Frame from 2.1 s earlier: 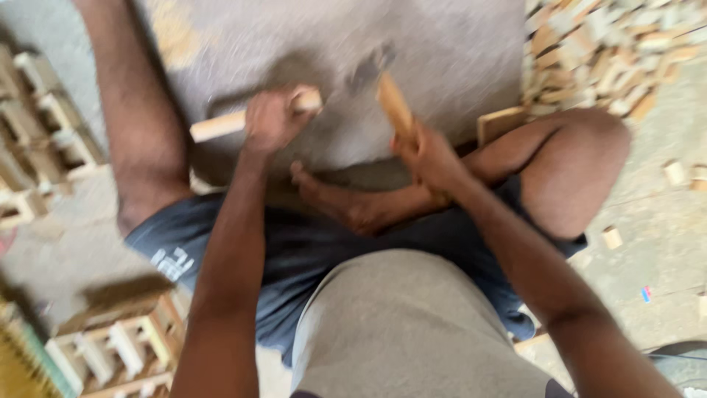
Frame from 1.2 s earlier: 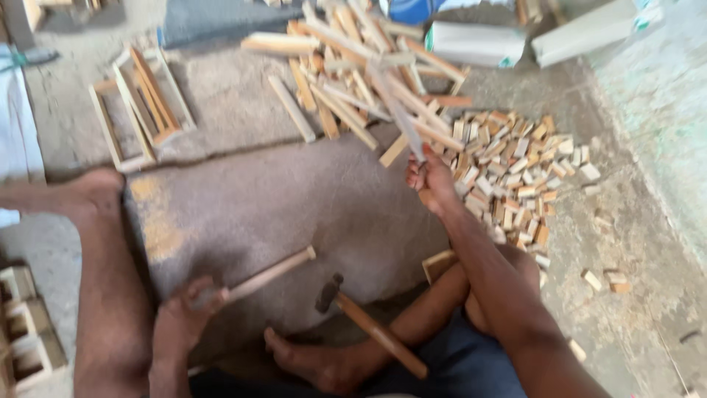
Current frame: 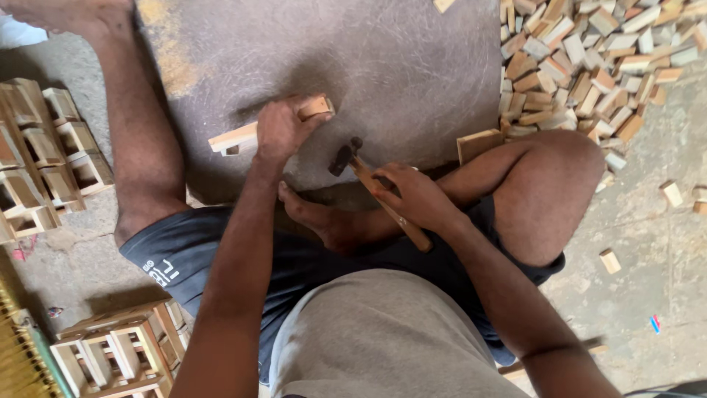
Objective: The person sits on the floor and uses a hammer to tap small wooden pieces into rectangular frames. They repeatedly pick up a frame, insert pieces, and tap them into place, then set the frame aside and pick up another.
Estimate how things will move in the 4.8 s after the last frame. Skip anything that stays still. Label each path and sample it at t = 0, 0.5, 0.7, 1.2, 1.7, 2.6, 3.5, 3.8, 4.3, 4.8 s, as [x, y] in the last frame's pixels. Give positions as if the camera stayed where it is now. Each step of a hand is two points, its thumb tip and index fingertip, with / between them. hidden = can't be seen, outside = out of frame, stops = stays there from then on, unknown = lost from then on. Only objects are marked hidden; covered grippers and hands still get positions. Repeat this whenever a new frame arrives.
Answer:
hammer with wooden handle: [378, 190] [375, 190] [373, 187] [433, 167] [401, 141] [384, 125] [372, 126] [355, 99] [380, 106] [370, 173]
wooden frame with end blocks: [271, 133] [276, 135] [275, 136] [275, 137] [263, 109] [271, 118] [255, 126] [254, 126] [258, 114] [320, 182]
long tan wooden slat: [268, 125] [274, 128] [273, 130] [275, 130] [262, 114] hidden hidden hidden hidden [337, 179]
left hand: [331, 121]/[321, 97] [329, 119]/[321, 99] [328, 122]/[320, 102] [334, 121]/[306, 64] [200, 91]/[201, 69] [320, 108]/[313, 90] [312, 112]/[302, 97] [311, 113]/[303, 95] [311, 112]/[311, 80] [285, 138]/[289, 112]
right hand: [379, 195]/[380, 177] [368, 209]/[379, 181] [378, 202]/[382, 183] [382, 175]/[388, 175] [400, 173]/[410, 173] [367, 155]/[371, 152] [379, 154]/[383, 129] [372, 144]/[378, 121] [384, 148]/[390, 131] [364, 212]/[364, 189]

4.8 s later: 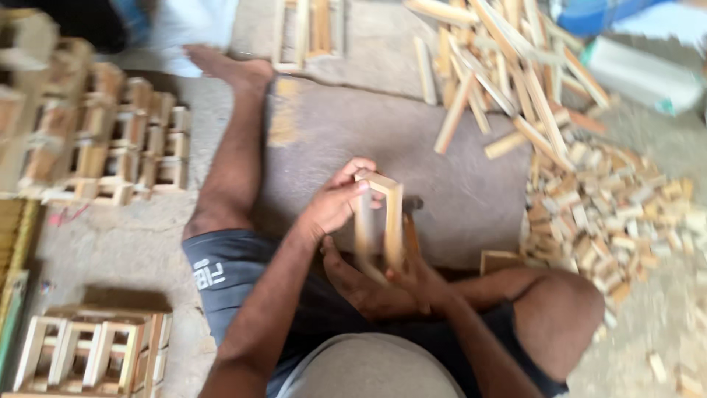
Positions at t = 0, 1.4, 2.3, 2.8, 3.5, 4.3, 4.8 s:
hammer with wooden handle: [412, 238] [449, 263] stops
wooden frame with end blocks: [379, 227] [80, 366] hidden hidden hidden hidden [123, 356]
pale slat with reddish stripe: [454, 113] [454, 113] [491, 120] [408, 248] [302, 185] [310, 189] [317, 192]
small orange wooden block: hidden hidden hidden hidden hidden [459, 209] [385, 208]
left hand: [372, 184]/[377, 169] [82, 350]/[33, 368] [362, 235]/[363, 214] [388, 249]/[403, 224] [302, 168]/[315, 171] [306, 170]/[306, 161] [313, 164]/[314, 145]
right hand: [391, 270]/[393, 253] [370, 293]/[369, 282] [466, 159]/[502, 142] [419, 265]/[422, 237] [613, 243]/[628, 231] [467, 218]/[470, 191] [383, 218]/[385, 202]

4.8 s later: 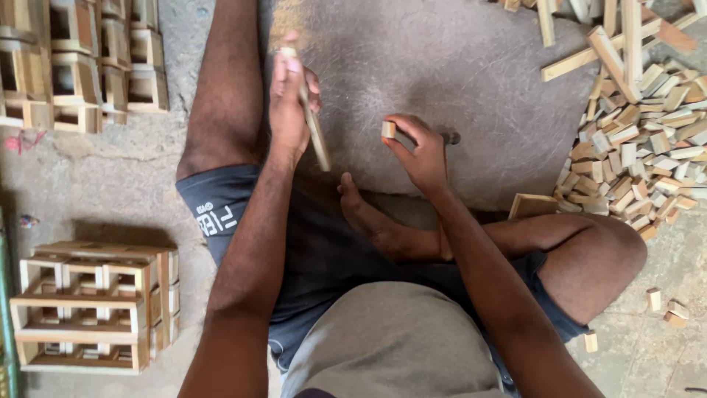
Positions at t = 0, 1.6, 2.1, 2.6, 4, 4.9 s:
hammer with wooden handle: [446, 177] [527, 265] [444, 203] [433, 214] stops
pale slat with reddish stripe: [307, 108] [327, 119] [343, 85] [358, 116] [320, 95] [344, 113]
small orange wooden block: [389, 130] [374, 127] [302, 21] [307, 97] hidden hidden
left hand: [302, 70]/[302, 42] [377, 132]/[377, 115] [300, 46]/[295, 47] [304, 94]/[299, 82] [353, 85]/[358, 52] [389, 129]/[394, 107]
right hand: [385, 143]/[390, 124] [444, 219]/[462, 199] [432, 231]/[448, 223] [593, 205]/[614, 191] [394, 132]/[398, 112] [388, 129]/[391, 118]

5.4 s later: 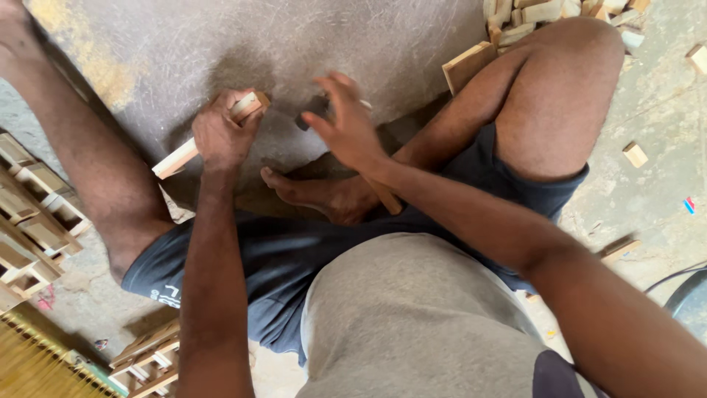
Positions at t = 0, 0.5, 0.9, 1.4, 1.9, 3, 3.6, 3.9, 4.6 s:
hammer with wooden handle: [359, 166] [357, 133] [321, 125] [344, 148] [318, 176] [318, 176] [318, 176] [318, 176] [321, 156]
pale slat with reddish stripe: [210, 136] [209, 140] [200, 129] [193, 148] [226, 124] [180, 165] [189, 152] [193, 151] [196, 153]
small tan wooden block: [263, 101] [258, 105] [254, 109] [247, 115] [272, 84] [231, 124] hidden hidden hidden
long whitish wooden slat: hidden hidden hidden hidden hidden [268, 186] [180, 146] [185, 146] [190, 147]
left hand: [260, 110]/[246, 94] [266, 112]/[232, 69] [262, 110]/[210, 61] [244, 131]/[227, 108] [200, 153]/[186, 133] [228, 160]/[209, 116] [241, 122]/[229, 97] [244, 118]/[226, 94] [246, 115]/[234, 94]
right hand: [307, 123]/[314, 88] [321, 154]/[318, 120] [316, 150]/[316, 128] [355, 156]/[369, 142] outside [331, 167]/[315, 158] [334, 142]/[327, 118] [322, 161]/[316, 132] [318, 163]/[327, 144]

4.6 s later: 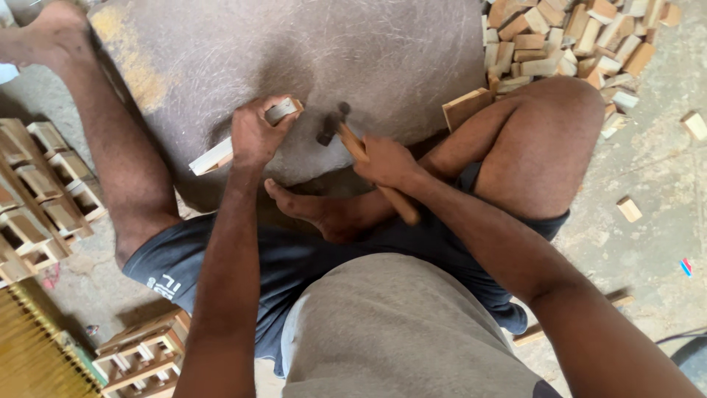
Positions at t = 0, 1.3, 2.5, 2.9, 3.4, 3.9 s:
hammer with wooden handle: [362, 157] [357, 108] [349, 127] [347, 116] [348, 100] hidden
long whitish wooden slat: [244, 137] [220, 138] [243, 131] [244, 133] [236, 146] [261, 148]
left hand: [298, 113]/[289, 94] [253, 96]/[256, 76] [300, 116]/[290, 102] [304, 114]/[295, 98] [298, 123]/[254, 69] [303, 94]/[306, 66]
right hand: [356, 165]/[366, 149] [372, 145]/[379, 140] [346, 164]/[353, 159] [358, 160]/[364, 148] [365, 135]/[375, 125] [422, 72]/[439, 58]

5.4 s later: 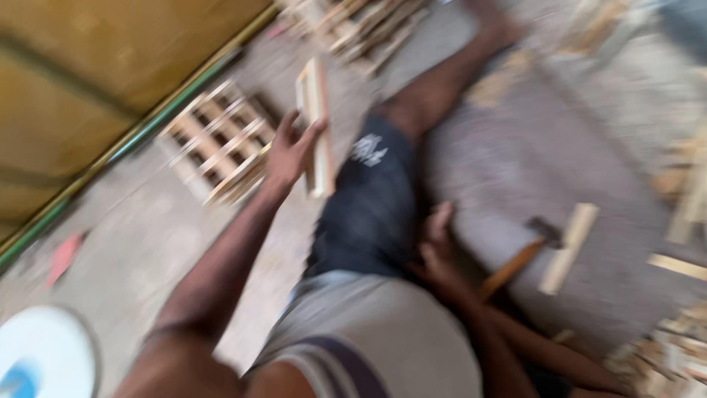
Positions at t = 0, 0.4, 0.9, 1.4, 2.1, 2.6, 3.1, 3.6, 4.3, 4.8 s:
long whitish wooden slat: [316, 127] [246, 100] [251, 103] [246, 127] stops
long cream wooden slat: [568, 248] [568, 248] [568, 248] [568, 248] [560, 249] [432, 162] [435, 160] [445, 156] [431, 157] [434, 156]
left hand: [320, 126]/[293, 113] [259, 93]/[217, 89] [247, 110]/[208, 101] [274, 91]/[237, 62] [497, 234]/[530, 215] [477, 144]/[486, 144] [458, 105]/[485, 118] [461, 104]/[473, 108] [451, 112]/[461, 116] [453, 108]/[463, 105]
right hand: [418, 254]/[438, 219] [421, 254]/[426, 230] [424, 252]/[426, 239] [445, 211]/[443, 211] [566, 276]/[581, 272] outside [634, 349]/[656, 366] [638, 354]/[659, 366] [523, 241]/[536, 246] [523, 234]/[534, 233]

